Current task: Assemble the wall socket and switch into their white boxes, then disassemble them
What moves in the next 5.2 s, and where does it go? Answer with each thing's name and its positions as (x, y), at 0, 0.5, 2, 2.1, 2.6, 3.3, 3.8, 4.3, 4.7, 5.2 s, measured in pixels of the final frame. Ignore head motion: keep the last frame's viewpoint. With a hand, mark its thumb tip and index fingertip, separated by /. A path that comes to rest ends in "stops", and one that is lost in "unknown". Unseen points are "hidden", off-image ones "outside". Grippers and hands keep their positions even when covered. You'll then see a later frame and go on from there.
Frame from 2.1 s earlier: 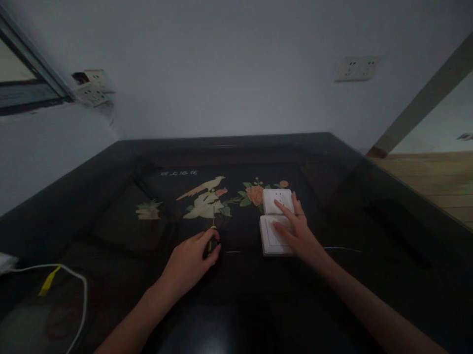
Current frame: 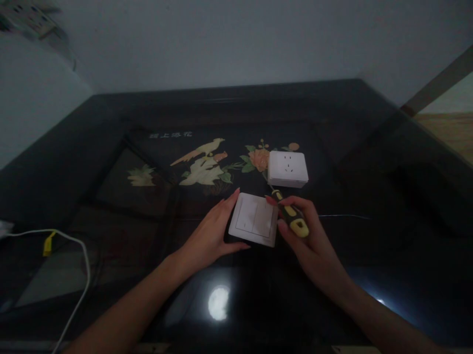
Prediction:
yellow and black screwdriver: (287, 208) (279, 217) (289, 209) (294, 206) (325, 200) (292, 153) (264, 164) (157, 179) (143, 199) (154, 195)
white switch box: (253, 219) (235, 233) (239, 242) (239, 244) (239, 245) (242, 234) (243, 235) (249, 249) (251, 254) (253, 253)
left hand: (245, 247)/(239, 190) (233, 237)/(232, 196) (239, 235)/(246, 209) (238, 242)/(244, 208) (260, 287)/(243, 207) (262, 271)/(236, 196) (261, 269)/(243, 205) (264, 271)/(246, 212) (265, 278)/(250, 224) (267, 286)/(248, 220)
right hand: (278, 222)/(282, 206) (272, 229)/(272, 212) (280, 219)/(280, 203) (284, 215)/(283, 200) (338, 189)/(313, 190) unknown

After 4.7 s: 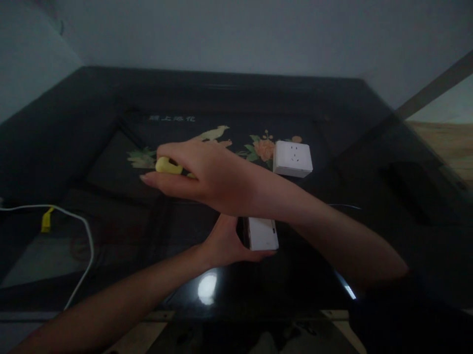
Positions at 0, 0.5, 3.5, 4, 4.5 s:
yellow and black screwdriver: (172, 168) (179, 167) hidden (314, 292) (244, 214)
white switch box: (261, 232) (263, 230) (262, 222) (259, 221) (273, 241)
left hand: (273, 253)/(259, 206) (275, 260)/(258, 202) (261, 217)/(254, 194) (258, 218)/(255, 196) (255, 218)/(249, 205)
right hand: (145, 180)/(176, 178) (156, 176)/(181, 178) unknown

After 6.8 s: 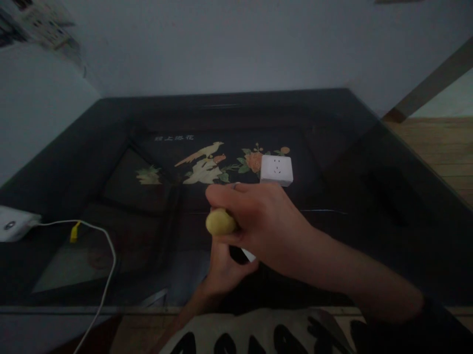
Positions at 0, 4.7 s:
yellow and black screwdriver: (222, 222) (250, 196)
right hand: (221, 219)/(215, 217) (229, 226)/(245, 230)

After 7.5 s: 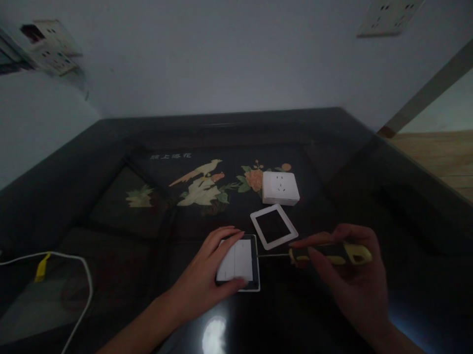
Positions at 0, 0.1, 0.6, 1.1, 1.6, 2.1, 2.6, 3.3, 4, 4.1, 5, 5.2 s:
yellow and black screwdriver: (319, 256) (319, 256) (310, 243) (299, 251) (299, 256) (305, 253) (305, 247) (300, 265) (289, 259) (290, 259) (304, 258) (307, 256)
white switch rocker: (243, 260) (243, 259) (243, 260) (243, 260) (243, 260) (230, 228) (243, 213) stops
white switch rocker: (227, 264) (227, 262) (227, 263) (227, 264) (226, 264) (227, 269) (227, 269) (226, 268) (226, 267) (225, 268) (218, 219) (231, 214)
left hand: (238, 273)/(244, 233) (239, 277)/(245, 235) (238, 279)/(244, 236) (239, 280)/(244, 236) (239, 279)/(243, 238) (233, 238)/(230, 210) (241, 220)/(239, 189) (232, 297)/(239, 248) (230, 283)/(237, 248) (230, 285)/(236, 248) (223, 231)/(226, 207) (233, 224)/(237, 200)
right hand: (309, 247)/(335, 239) (307, 251)/(333, 243) (320, 240)/(314, 234) (304, 255)/(286, 251) (300, 258)/(286, 255) (310, 256)/(296, 248) (309, 253)/(300, 244) (302, 269)/(308, 263) (297, 266)/(281, 254) (294, 264)/(278, 251) (303, 267)/(306, 248) (305, 264)/(309, 248)

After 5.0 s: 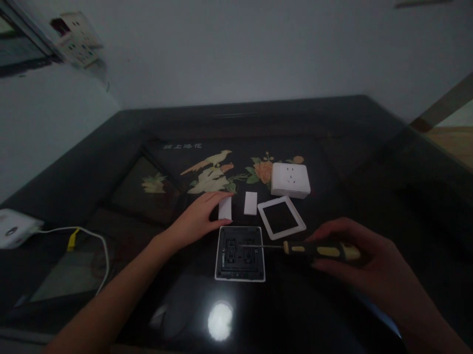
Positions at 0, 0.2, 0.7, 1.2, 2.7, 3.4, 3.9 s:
yellow and black screwdriver: (310, 250) (314, 249) (325, 242) (337, 238) (308, 239) (255, 228) (259, 223)
white switch rocker: (225, 207) (238, 204) (237, 203) (231, 201) (225, 205) stops
left hand: (230, 219)/(234, 197) (240, 214)/(245, 191) (246, 214)/(251, 193) (234, 210)/(237, 188) (228, 231)/(239, 227) stops
right hand: (308, 258)/(313, 241) (312, 256)/(317, 241) (323, 247)/(332, 226) (336, 238)/(359, 217) (306, 241)/(322, 215) (243, 235)/(233, 209) (251, 226)/(246, 213)

